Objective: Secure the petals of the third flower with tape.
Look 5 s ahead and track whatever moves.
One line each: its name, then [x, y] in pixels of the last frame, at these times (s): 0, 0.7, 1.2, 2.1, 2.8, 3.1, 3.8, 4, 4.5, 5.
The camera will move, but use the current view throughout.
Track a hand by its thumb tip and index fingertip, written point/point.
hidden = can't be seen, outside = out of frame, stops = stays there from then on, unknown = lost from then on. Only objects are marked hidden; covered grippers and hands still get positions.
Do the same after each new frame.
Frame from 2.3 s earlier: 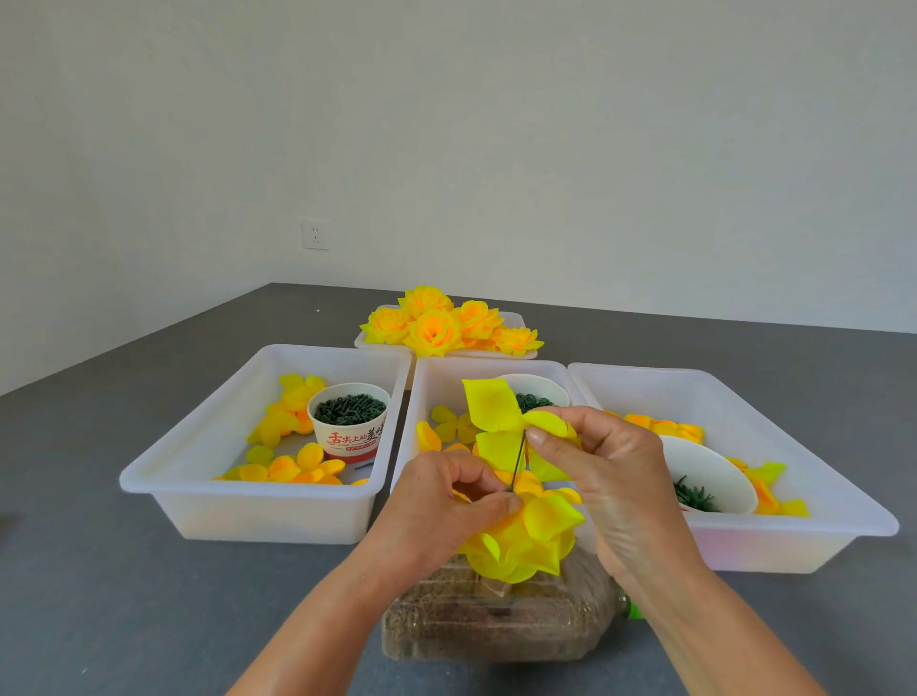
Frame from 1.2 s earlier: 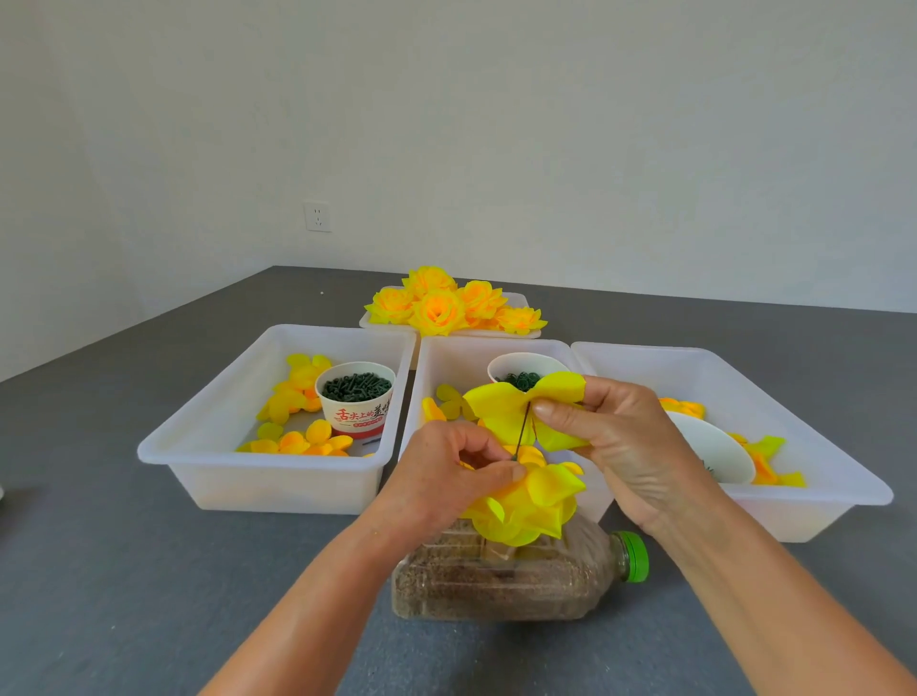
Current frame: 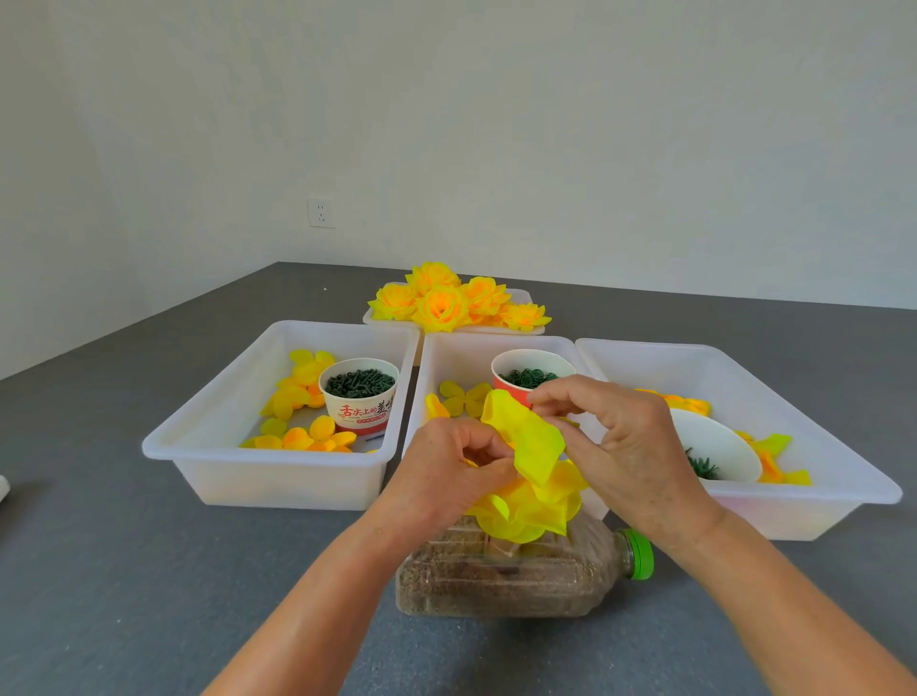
yellow fabric petal layer: [521, 433] [513, 421] [516, 446] [519, 443] [521, 459] [520, 453] [517, 471] [522, 467] [519, 449] [525, 446]
left hand: [514, 465]/[518, 471] [530, 454]/[525, 452] [523, 477]/[525, 456] [481, 443]/[498, 421] [492, 449]/[489, 441] [486, 451]/[502, 421] [503, 455]/[511, 443] [501, 452]/[510, 443] [499, 452]/[509, 424] [517, 469]/[519, 425]
right hand: [535, 417]/[523, 401] [528, 419]/[526, 408] [528, 448]/[521, 436] [545, 443]/[539, 420] [525, 489]/[533, 441] [558, 467]/[543, 452] [547, 466]/[530, 453] [549, 467]/[537, 432] [554, 466]/[546, 434] [549, 467]/[548, 452]

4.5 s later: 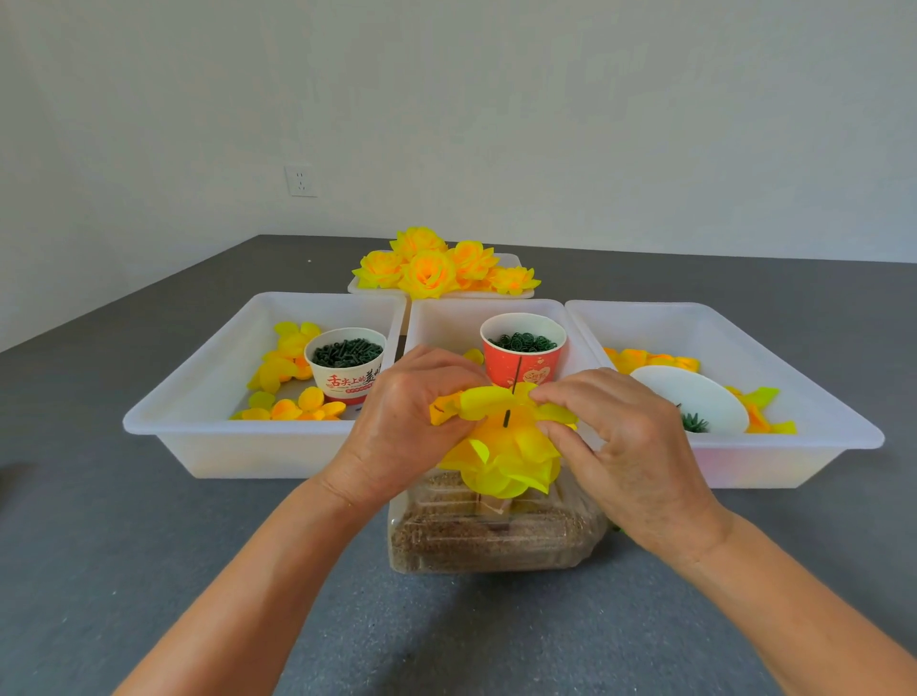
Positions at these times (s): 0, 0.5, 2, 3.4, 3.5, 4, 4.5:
yellow fabric petal layer: [507, 408] [512, 404] [506, 435] [509, 442] stops
left hand: [487, 412]/[496, 384] [505, 427]/[505, 383] [471, 425]/[495, 419] [507, 425]/[507, 419] [506, 425]/[506, 421] [519, 410]/[503, 430] [514, 416]/[506, 434]
right hand: [542, 423]/[534, 392] [537, 424]/[536, 409] [532, 461]/[519, 444] [508, 440]/[507, 436] [506, 440]/[509, 442] [509, 434]/[510, 426] [508, 434]/[505, 439]

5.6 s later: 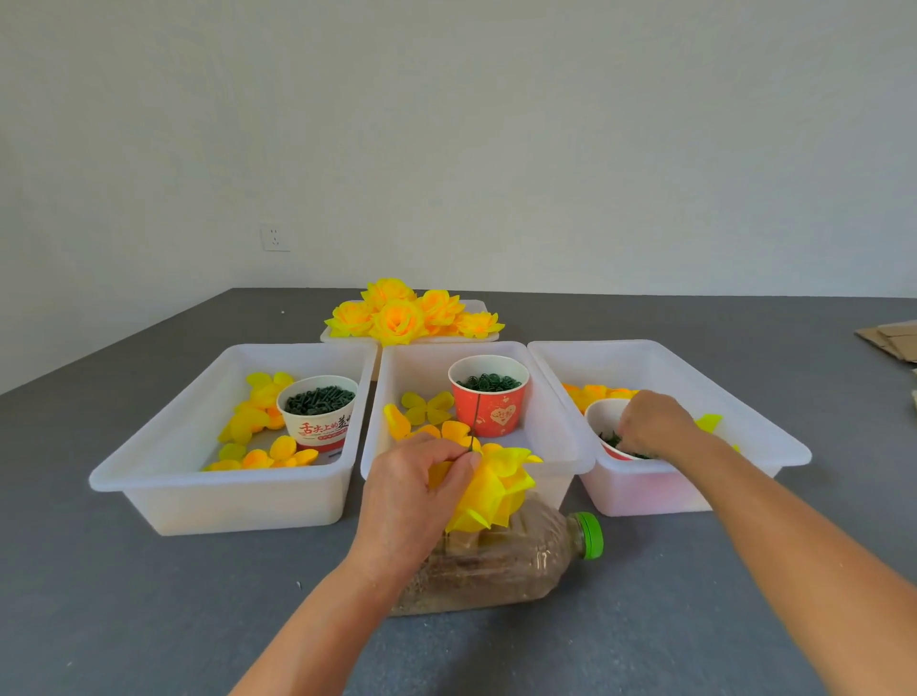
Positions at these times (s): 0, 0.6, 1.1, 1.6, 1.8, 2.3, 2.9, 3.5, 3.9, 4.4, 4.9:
green plastic star-shaped calyx: hidden hidden hidden hidden hidden [628, 412] [572, 386] [473, 394] [474, 395] [474, 404] [468, 438]
right hand: [622, 437]/[632, 432] [625, 445]/[632, 426] [625, 437]/[629, 425] [620, 438]/[634, 431] [634, 435]/[642, 428] [637, 415]/[632, 419] [572, 392]/[578, 385] [478, 392]/[476, 383] [479, 395]/[480, 386] [478, 404]/[474, 392] [472, 428]/[466, 428]

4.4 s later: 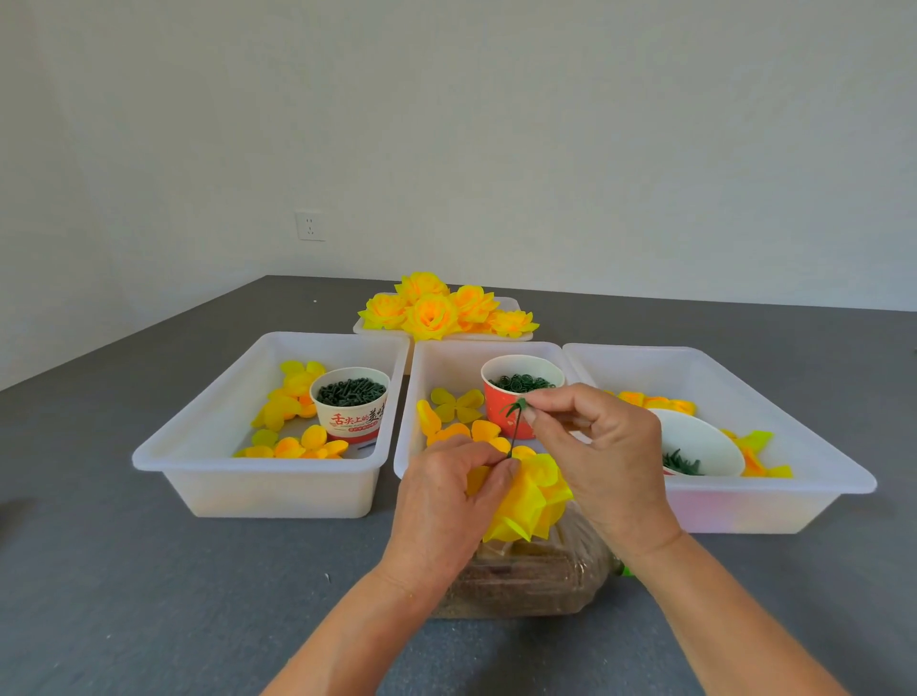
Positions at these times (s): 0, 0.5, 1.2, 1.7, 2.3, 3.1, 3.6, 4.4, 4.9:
green plastic star-shaped calyx: [519, 408] [510, 443] [505, 459] [504, 462] [505, 463] [507, 472] [507, 476] [505, 478] hidden
left hand: [515, 456]/[516, 460] [514, 454]/[517, 456] [507, 459]/[516, 458] [509, 473]/[500, 451] [486, 443]/[496, 431] [498, 457]/[505, 461] [505, 467]/[510, 456] [501, 472]/[504, 466] [508, 436]/[521, 432]
right hand: [522, 408]/[520, 396] [514, 432]/[509, 433] [498, 447]/[506, 449] [496, 453]/[511, 460] [497, 462]/[509, 468] [502, 480]/[501, 471] [490, 468]/[495, 464] [498, 471]/[498, 482] [488, 462]/[492, 471]

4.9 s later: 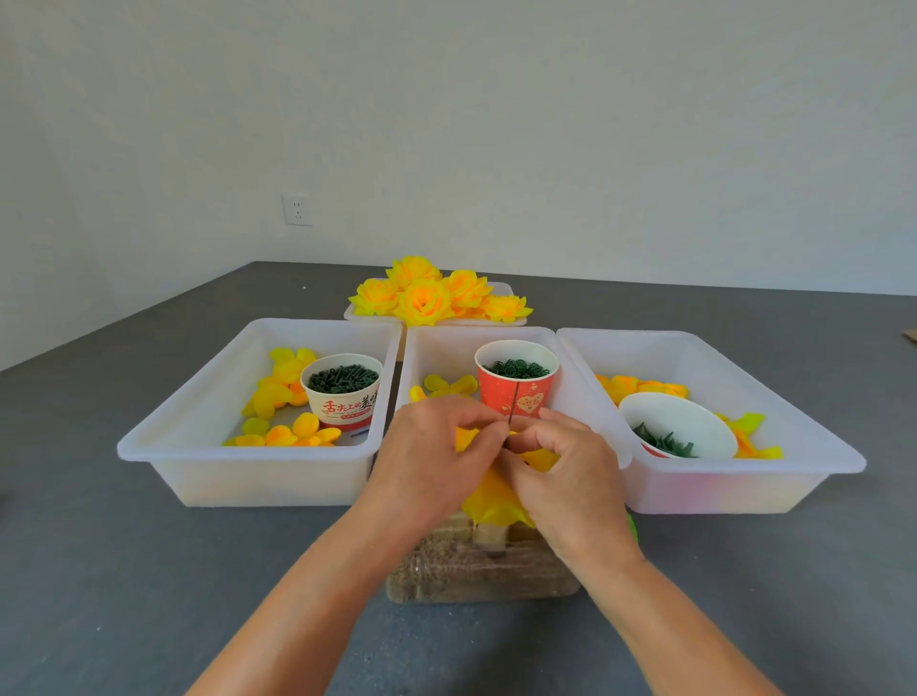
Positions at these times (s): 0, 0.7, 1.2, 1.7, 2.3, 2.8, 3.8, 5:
right hand: [484, 447]/[488, 456] [490, 439]/[491, 458] [482, 435]/[481, 445] [482, 446]/[484, 445] [487, 443]/[488, 449] [497, 460]/[481, 444] [480, 455]/[480, 444] [488, 444]/[498, 469]

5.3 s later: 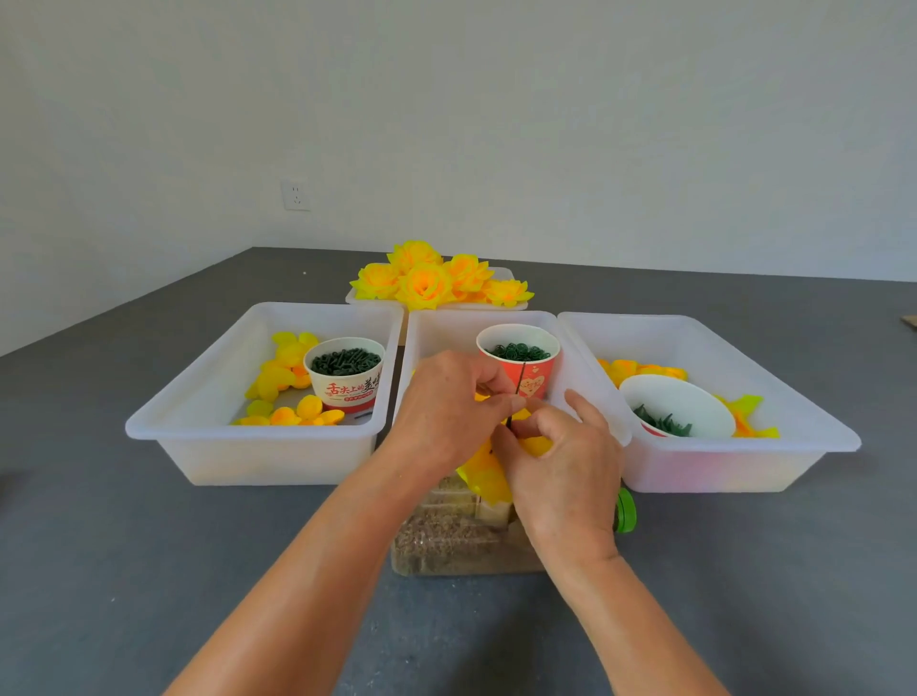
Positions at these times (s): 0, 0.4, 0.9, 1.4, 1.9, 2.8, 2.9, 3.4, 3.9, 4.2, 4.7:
left hand: [524, 393]/[519, 404] [523, 394]/[516, 402] [519, 394]/[516, 400] [519, 392]/[516, 402] [522, 393]/[517, 403] [518, 394]/[516, 403] [518, 393]/[515, 401] [497, 422]/[507, 417] [496, 428]/[509, 418] [471, 417]/[482, 404] [475, 423]/[486, 411]
right hand: [488, 420]/[503, 437] [491, 410]/[502, 439] [491, 421]/[496, 438] [488, 425]/[495, 437] [491, 415]/[498, 437] [495, 430]/[499, 439] [492, 428]/[496, 437] [497, 432]/[499, 442] [499, 430]/[498, 441] [493, 423]/[497, 423] [493, 424]/[494, 418]

